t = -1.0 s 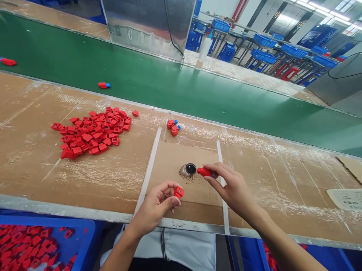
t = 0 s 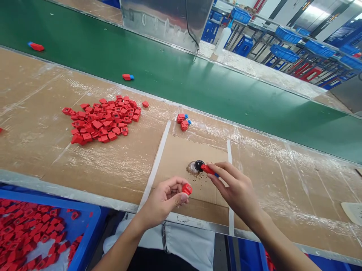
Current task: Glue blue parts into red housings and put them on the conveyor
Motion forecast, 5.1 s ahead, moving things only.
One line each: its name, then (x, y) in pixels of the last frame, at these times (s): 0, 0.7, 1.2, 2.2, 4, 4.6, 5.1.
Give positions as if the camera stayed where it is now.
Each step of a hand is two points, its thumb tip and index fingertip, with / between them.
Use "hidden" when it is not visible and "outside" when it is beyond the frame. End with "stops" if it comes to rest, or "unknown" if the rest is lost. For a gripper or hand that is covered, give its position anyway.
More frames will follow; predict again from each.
red housing: (187, 189) (188, 190) (190, 193) (187, 199) hidden hidden hidden
red piece with blue tip: (209, 169) (209, 163) (203, 189) (194, 199) hidden hidden hidden
red piece with blue tip: (128, 77) (128, 77) (128, 77) (128, 77) (128, 77) (181, 79) (247, 81)
left hand: (190, 194)/(190, 190) (191, 197)/(191, 191) (192, 199)/(194, 192) (190, 204)/(193, 207) (155, 98)/(152, 94) unknown
right hand: (211, 173)/(206, 165) (212, 167)/(208, 160) (207, 194)/(201, 185) (201, 205)/(192, 200) unknown

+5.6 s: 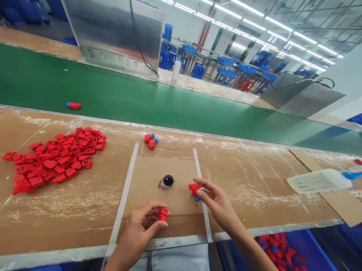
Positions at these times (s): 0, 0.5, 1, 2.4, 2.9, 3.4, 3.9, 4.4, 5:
red piece with blue tip: (195, 190) (167, 189) (155, 192) (147, 195) (141, 197) (153, 220) (149, 226) (155, 223) (157, 218)
left hand: (167, 220)/(166, 209) (167, 224)/(168, 216) (168, 225)/(167, 219) (169, 225)/(169, 217) (169, 225)/(170, 217) (170, 226)/(173, 212) (169, 228)/(174, 218) (166, 227)/(171, 228) (167, 221)/(170, 219)
right hand: (198, 189)/(193, 180) (185, 188)/(182, 180) (182, 189)/(177, 183) (183, 189)/(178, 184) (185, 186)/(182, 180) (178, 218)/(172, 211) (177, 221)/(168, 219) (174, 223)/(166, 224) (172, 217)/(166, 214)

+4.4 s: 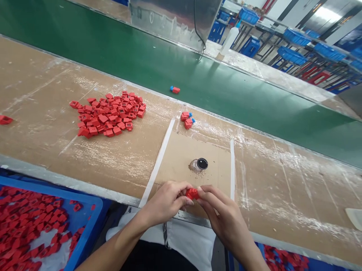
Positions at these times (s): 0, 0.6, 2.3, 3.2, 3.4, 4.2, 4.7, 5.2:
red housing: hidden hidden hidden (147, 144) (161, 154) (188, 180) (190, 183) (189, 183)
red piece with blue tip: (175, 90) (175, 90) (175, 90) (239, 98) (298, 136) (244, 170) (220, 160) (213, 163)
left hand: (192, 201)/(196, 202) (194, 195)/(196, 195) (139, 122)/(145, 125) (152, 148)/(151, 145) (167, 160)/(164, 155) (192, 186)/(190, 178) (194, 189)/(194, 178) (193, 188)/(193, 179)
right hand: (203, 199)/(194, 198) (200, 194)/(195, 189) (255, 146)/(250, 146) (219, 117)/(219, 114) (240, 146)/(233, 141) (228, 173)/(225, 164) (219, 170)/(215, 163) (214, 172)/(211, 166)

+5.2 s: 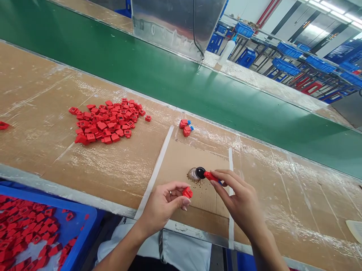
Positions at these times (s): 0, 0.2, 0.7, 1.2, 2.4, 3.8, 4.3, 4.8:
red piece with blue tip: (212, 176) (211, 176) (207, 177) (206, 176) (207, 175) (205, 172) (207, 173) (200, 187)
right hand: (213, 181)/(210, 175) (213, 182)/(209, 175) (212, 183)/(208, 177) (211, 183)/(207, 177) (214, 182)/(210, 175) (214, 176)/(211, 171) (216, 176)/(214, 171) (212, 191)/(210, 182)

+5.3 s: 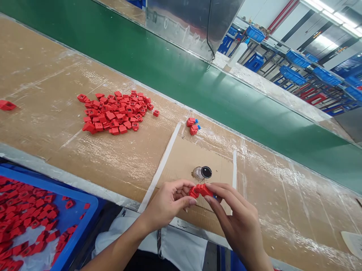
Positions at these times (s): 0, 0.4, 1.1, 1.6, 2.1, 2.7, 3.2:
red housing: (194, 192) (194, 192) (192, 196) (195, 198) (194, 201) (198, 195) (192, 198)
red piece with blue tip: (205, 190) (204, 193) (199, 198) (203, 200) (201, 204) (205, 199) (199, 201)
left hand: (199, 200)/(200, 191) (198, 201)/(200, 192) (197, 203)/(199, 200) (199, 203)/(200, 203) (195, 204)/(198, 207) (202, 203)/(201, 193) (194, 203)/(197, 204)
right hand: (208, 196)/(205, 189) (207, 200)/(202, 192) (204, 203)/(198, 200) (206, 207)/(203, 198) (204, 211)/(200, 204) (206, 206)/(206, 196) (201, 206)/(197, 203)

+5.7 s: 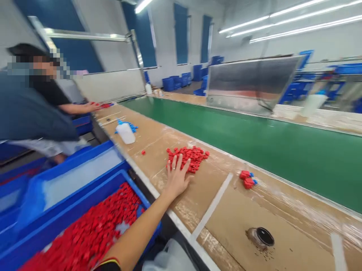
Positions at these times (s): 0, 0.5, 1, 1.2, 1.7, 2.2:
handful of red housings: hidden hidden outside (109, 262) (112, 251) outside
left hand: (189, 175)/(187, 160) outside outside/(95, 267) outside/(93, 260) (102, 251)/(99, 244) outside

